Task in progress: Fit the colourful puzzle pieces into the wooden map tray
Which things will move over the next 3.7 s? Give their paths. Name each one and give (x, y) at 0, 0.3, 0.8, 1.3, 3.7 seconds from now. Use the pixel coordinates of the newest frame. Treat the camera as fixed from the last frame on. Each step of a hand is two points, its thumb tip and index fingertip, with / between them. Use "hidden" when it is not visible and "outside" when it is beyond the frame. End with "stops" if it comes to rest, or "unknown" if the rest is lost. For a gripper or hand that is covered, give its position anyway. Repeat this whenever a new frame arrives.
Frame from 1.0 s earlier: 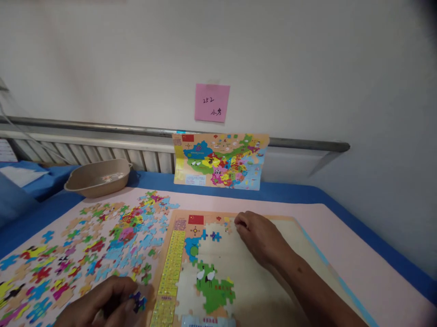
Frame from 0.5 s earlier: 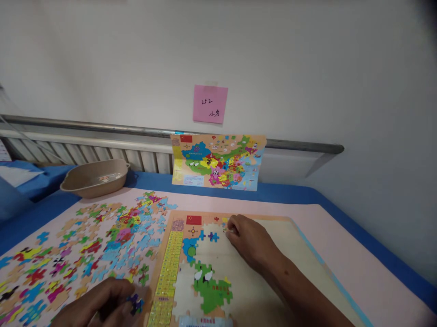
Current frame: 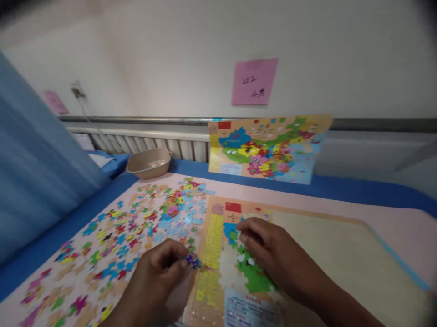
purple puzzle piece: (194, 262) (194, 263) (200, 268) (203, 266) (246, 221)
left hand: (188, 262)/(184, 264) (189, 263)/(184, 262) (194, 271)/(192, 270) (193, 272)/(194, 271) unknown
right hand: (240, 233)/(235, 237) (213, 275)/(201, 262) (211, 273)/(200, 272) (213, 270)/(205, 271) (254, 218)/(245, 216)

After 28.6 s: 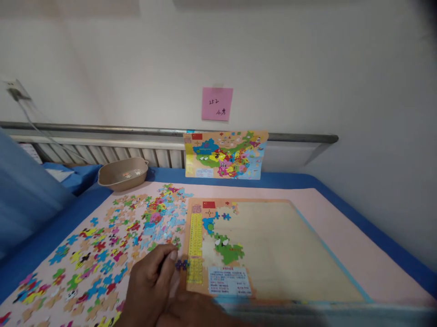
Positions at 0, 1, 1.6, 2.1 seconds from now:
right hand: outside (229, 217)/(229, 218) stops

